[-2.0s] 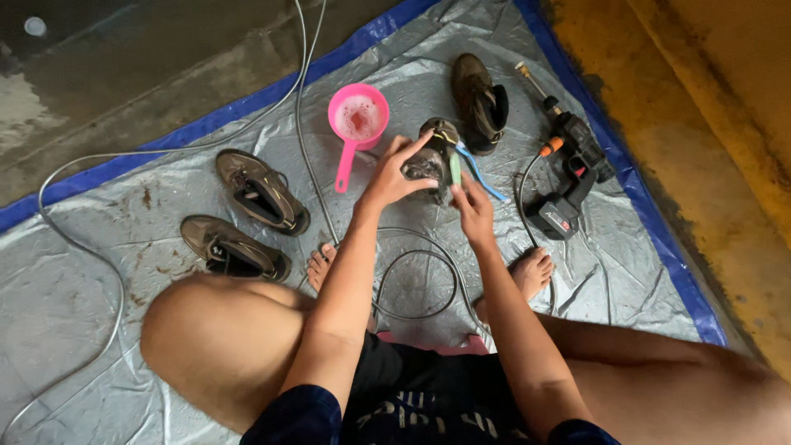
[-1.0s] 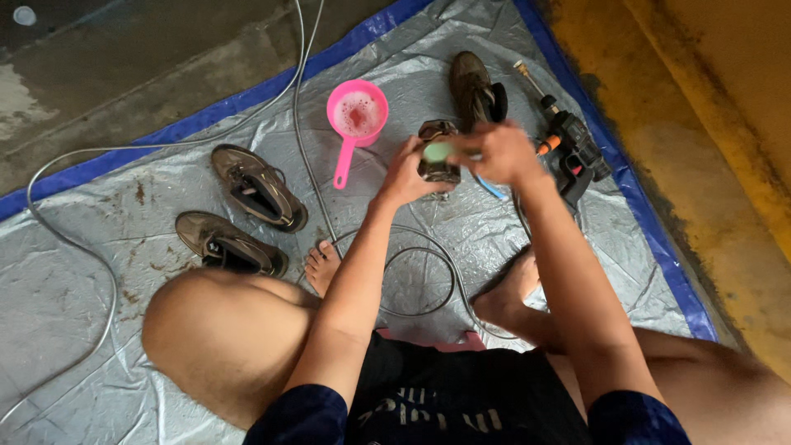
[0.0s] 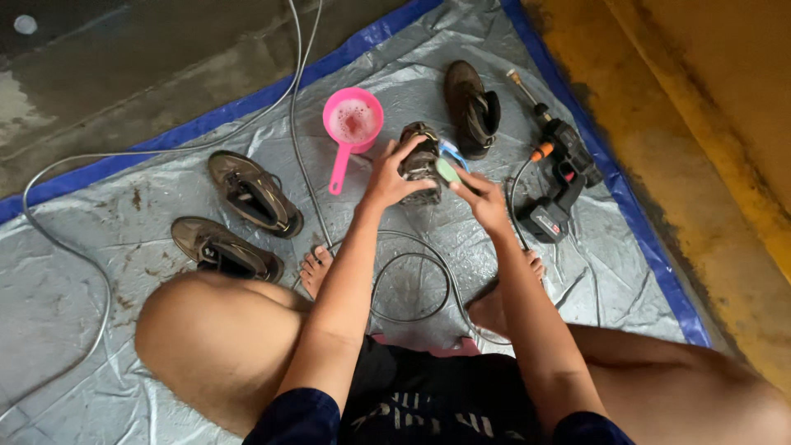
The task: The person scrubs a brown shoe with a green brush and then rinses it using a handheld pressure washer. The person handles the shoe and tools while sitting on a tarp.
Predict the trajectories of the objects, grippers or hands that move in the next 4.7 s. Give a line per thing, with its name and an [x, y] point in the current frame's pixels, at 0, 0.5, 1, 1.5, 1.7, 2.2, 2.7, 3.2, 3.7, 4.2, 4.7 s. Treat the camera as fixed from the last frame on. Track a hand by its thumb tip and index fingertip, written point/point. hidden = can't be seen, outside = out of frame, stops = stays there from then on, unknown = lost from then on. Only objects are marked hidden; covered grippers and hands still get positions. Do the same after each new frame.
brown shoe: [420, 161] [417, 164] [428, 152] [432, 144] [434, 142] [449, 149] [443, 164] [443, 167] [441, 168] [455, 163] [443, 161]
green scrub brush: [450, 174] [448, 166] [455, 176] [450, 161] [451, 147] [464, 139] [469, 141] [470, 143] [463, 145] [460, 153] [472, 159]
left hand: [436, 187]/[426, 135] [434, 183]/[423, 132] [425, 164]/[412, 127] [407, 155]/[399, 128] [406, 157]/[399, 129] [410, 163]/[407, 127] [417, 189]/[417, 135] [422, 192]/[411, 138] stops
right hand: [450, 183]/[452, 166] [452, 172]/[455, 152] [440, 189]/[443, 180] [428, 184]/[433, 173] [422, 175]/[426, 160] [417, 166]/[424, 149] [436, 158]/[444, 142] [445, 160]/[448, 145] [436, 164]/[442, 156] [419, 177]/[419, 162] [449, 178]/[450, 175]

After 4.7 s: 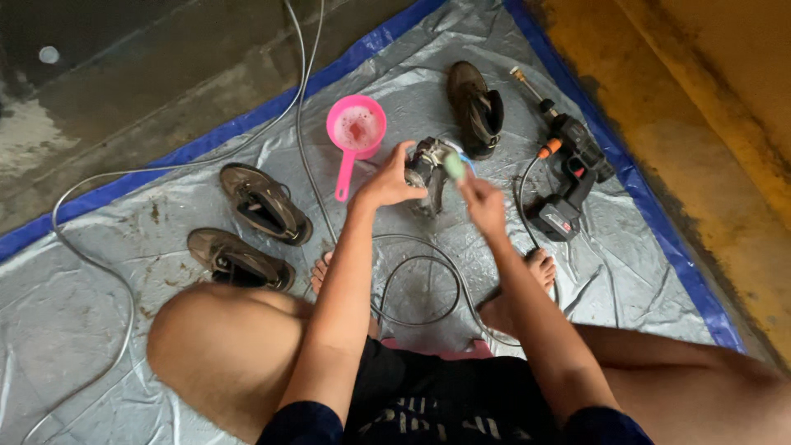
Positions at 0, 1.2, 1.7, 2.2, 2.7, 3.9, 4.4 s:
brown shoe: [428, 173] [416, 170] [408, 171] stops
green scrub brush: [456, 169] [460, 197] [486, 162] [444, 179] [444, 179] [444, 179] [475, 181]
black cordless pressure washer: [576, 156] [576, 156] [576, 156] [522, 145] [505, 148] [491, 130] [526, 158]
left hand: [428, 197]/[412, 142] [415, 217]/[385, 178] [449, 229]/[451, 209] [441, 231]/[433, 201] [454, 239]/[439, 205] [434, 214]/[424, 188] [449, 189]/[449, 191]
right hand: [455, 182]/[456, 179] [449, 204]/[448, 204] [472, 204]/[474, 196] [501, 189]/[522, 179] [509, 189]/[532, 175] [496, 166]/[506, 146] [545, 194]/[534, 158]

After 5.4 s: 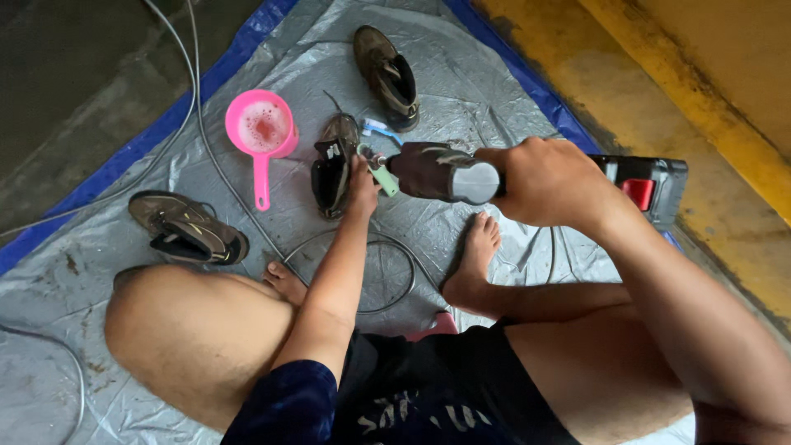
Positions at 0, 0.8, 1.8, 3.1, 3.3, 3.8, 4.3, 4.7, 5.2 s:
brown shoe: [334, 164] [334, 164] [334, 164] [334, 149] [328, 152] [332, 142] [321, 130] stops
green scrub brush: [383, 178] [379, 180] [391, 189] [351, 200] stops
black cordless pressure washer: [463, 176] [452, 178] [458, 143] [445, 145] [435, 131] [423, 156] [424, 168] [437, 166] [456, 170]
left hand: [361, 151]/[359, 147] [365, 151]/[368, 152] [411, 166]/[405, 163] [337, 153]/[329, 131] [342, 170]/[325, 136] [374, 187]/[347, 136] [350, 181]/[335, 134] [354, 183]/[338, 135] [354, 181]/[345, 135]
right hand: [496, 200]/[477, 170] [485, 198]/[464, 171] [475, 174]/[480, 147] [458, 174]/[461, 151] [451, 172]/[454, 139] [446, 184]/[433, 153] [464, 185]/[438, 164] [480, 181]/[460, 170] [490, 182]/[465, 169]

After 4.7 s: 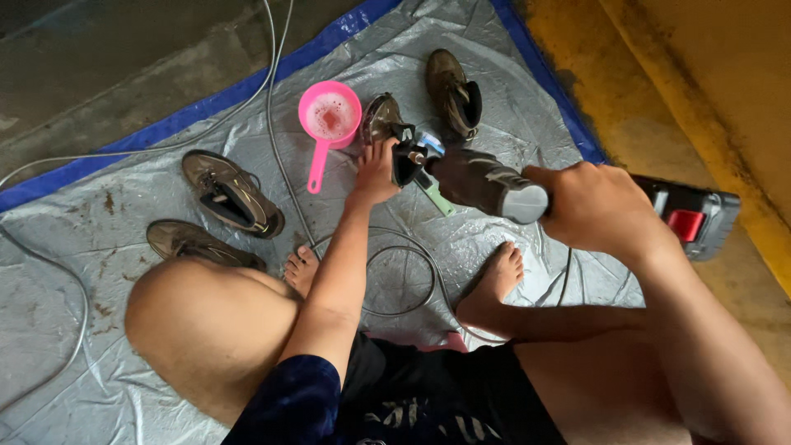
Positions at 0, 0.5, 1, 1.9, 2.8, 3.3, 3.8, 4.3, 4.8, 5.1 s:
brown shoe: [389, 135] [392, 135] [390, 136] [386, 143] [394, 145] [392, 140] [393, 141] [394, 140] [399, 138] [393, 112]
black cordless pressure washer: [501, 189] [517, 196] [505, 182] [512, 185] [437, 209] [427, 227] [425, 220] [425, 220] [438, 198] [454, 186]
right hand: [554, 209]/[532, 195] [567, 211]/[539, 195] [560, 203]/[536, 188] [577, 208]/[524, 171] [467, 222]/[452, 204] [453, 240]/[446, 232] [446, 235]/[443, 224] [448, 235]/[444, 224] [470, 231]/[458, 206] [485, 220]/[473, 189]

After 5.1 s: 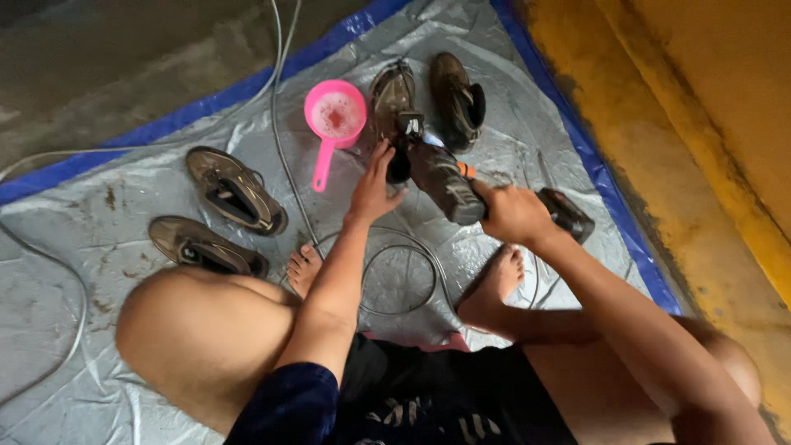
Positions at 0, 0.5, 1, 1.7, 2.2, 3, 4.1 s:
brown shoe: [394, 114] [392, 122] [387, 123] [406, 148] [415, 128] [408, 131] [404, 143]
black cordless pressure washer: [455, 187] [457, 202] [443, 213] [459, 214] [472, 205] [478, 213] [456, 204]
left hand: [403, 189]/[394, 148] [393, 153]/[385, 144] [389, 143]/[345, 111] [414, 152]/[388, 129] [410, 140]/[403, 115] [402, 127]/[374, 108] [396, 152]/[385, 149]
right hand: [485, 221]/[473, 190] [494, 238]/[481, 207] [482, 242]/[467, 216] [503, 247]/[483, 217] [512, 239]/[494, 205] [520, 251]/[499, 213] [489, 234]/[475, 204]

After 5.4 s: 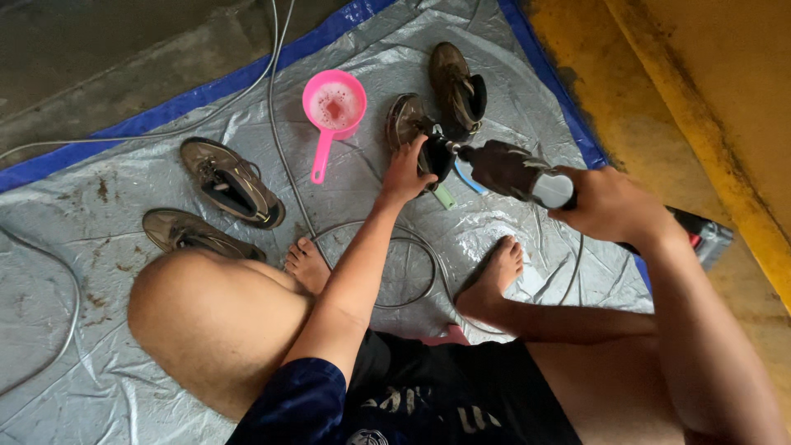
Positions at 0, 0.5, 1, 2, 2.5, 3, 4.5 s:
brown shoe: [417, 133] [416, 134] [402, 143] [398, 118] [397, 131] [395, 127] [400, 134]
black cordless pressure washer: [529, 177] [536, 188] [539, 183] [551, 175] [546, 185] [548, 188] [444, 195]
left hand: [436, 178]/[427, 135] [436, 179]/[427, 134] [400, 175]/[394, 136] [397, 172]/[403, 132] [399, 176]/[417, 144] [415, 164]/[411, 135] [398, 140]/[388, 144]
right hand: [550, 214]/[551, 189] [561, 224]/[564, 196] [558, 222]/[558, 188] [564, 217]/[574, 184] [569, 226]/[570, 202] [569, 229]/[569, 206] [469, 204]/[459, 192]

